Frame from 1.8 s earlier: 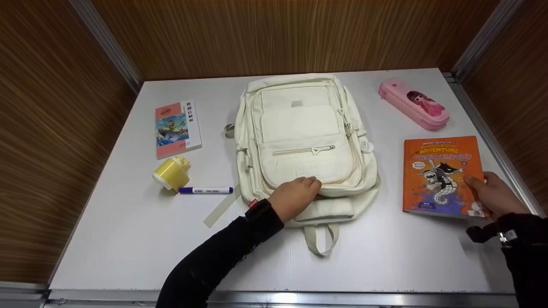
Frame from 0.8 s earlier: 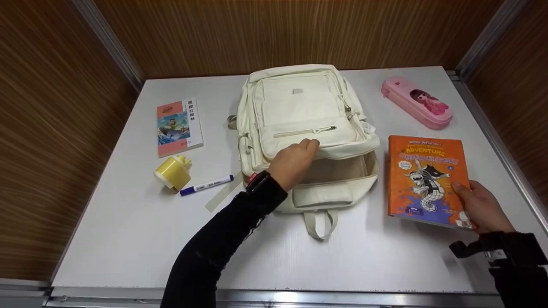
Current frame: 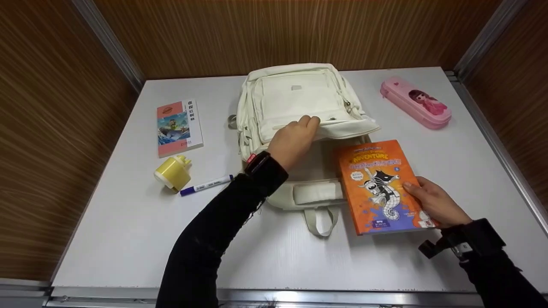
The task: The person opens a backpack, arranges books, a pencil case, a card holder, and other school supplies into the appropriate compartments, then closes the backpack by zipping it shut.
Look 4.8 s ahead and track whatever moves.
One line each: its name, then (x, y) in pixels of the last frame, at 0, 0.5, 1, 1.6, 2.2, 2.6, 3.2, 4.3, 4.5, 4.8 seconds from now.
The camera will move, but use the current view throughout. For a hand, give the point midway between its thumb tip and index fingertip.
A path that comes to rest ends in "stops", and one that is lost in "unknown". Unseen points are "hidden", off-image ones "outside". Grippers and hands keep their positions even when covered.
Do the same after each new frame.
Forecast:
orange adventure book: (383, 187) (363, 176) (345, 161) (332, 154) (326, 152) (325, 153) (324, 155) (328, 161) stops
left hand: (314, 124) (315, 118) (313, 119) (312, 121) (309, 123) (310, 124) (309, 125) (309, 129) (311, 133) (312, 143)
right hand: (405, 179) (385, 169) (363, 152) (348, 136) (339, 135) unknown

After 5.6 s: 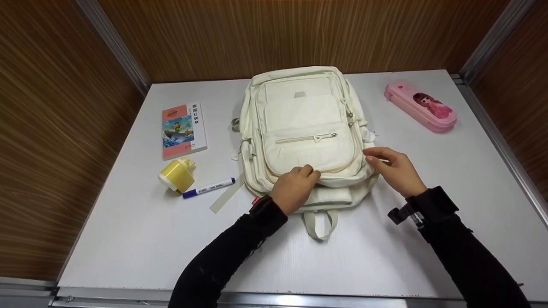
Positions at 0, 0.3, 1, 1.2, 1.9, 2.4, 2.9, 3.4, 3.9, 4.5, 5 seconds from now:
pink and white book: (184, 130) (184, 130) (184, 130) (184, 130) (184, 130) (183, 129) (184, 129) (191, 128) (196, 128) stops
left hand: (319, 175) (320, 175) (256, 123) (237, 119) (223, 123) (218, 133) (216, 137) (222, 138) (226, 138) (210, 133) (206, 135)
right hand: (369, 152) (362, 158) (361, 159) stops

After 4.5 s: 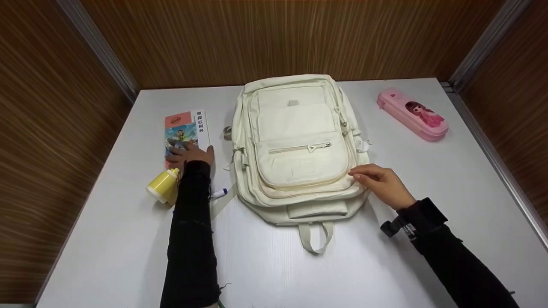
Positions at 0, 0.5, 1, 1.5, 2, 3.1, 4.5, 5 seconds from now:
pink and white book: (188, 139) (187, 138) (190, 137) (190, 136) (192, 136) (200, 132) (230, 130) (246, 145)
left hand: (202, 142) (198, 144) (202, 144) (198, 143) (198, 146) (194, 140) (218, 146) (231, 159)
right hand: (356, 173) (356, 173) (356, 173) (356, 173) (357, 175) (335, 197) (331, 174) (330, 172)

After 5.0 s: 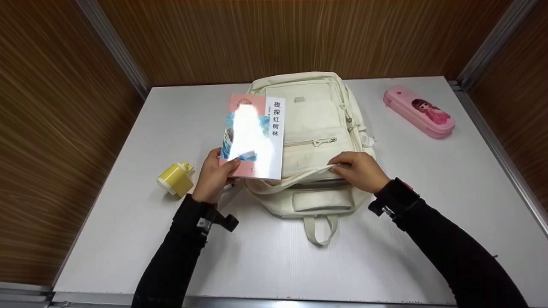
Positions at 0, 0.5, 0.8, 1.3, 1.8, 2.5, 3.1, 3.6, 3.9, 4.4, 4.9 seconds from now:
pink and white book: (253, 137) (280, 155) (290, 171) (306, 206) (309, 216) (301, 188) (311, 171) (320, 166) stops
left hand: (239, 152) (258, 166) (265, 179) (276, 204) (283, 214) (282, 194) (301, 175) (312, 164) unknown
right hand: (334, 166) (334, 159) (335, 156) (335, 151) (338, 143) (339, 136) stops

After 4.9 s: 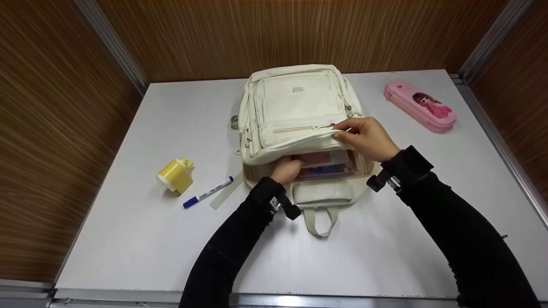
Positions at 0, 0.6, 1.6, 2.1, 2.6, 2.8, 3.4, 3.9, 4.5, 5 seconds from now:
left hand: (307, 154) (317, 174) (269, 142) (290, 161) (305, 175) (305, 177) (306, 177) (311, 177) (343, 174) (341, 173)
right hand: (339, 131) (339, 134) (338, 153) (337, 167) (337, 176) (337, 176) (386, 121) (381, 126) (373, 132) (376, 137)

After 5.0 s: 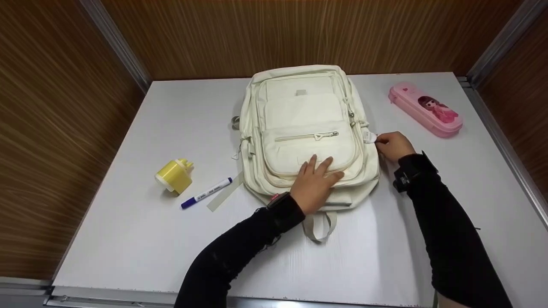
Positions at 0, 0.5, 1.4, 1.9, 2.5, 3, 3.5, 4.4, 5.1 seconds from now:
right hand: (380, 141) (382, 134) (380, 136) (383, 135) (386, 141) (389, 151) (391, 165) (387, 188) (380, 188)

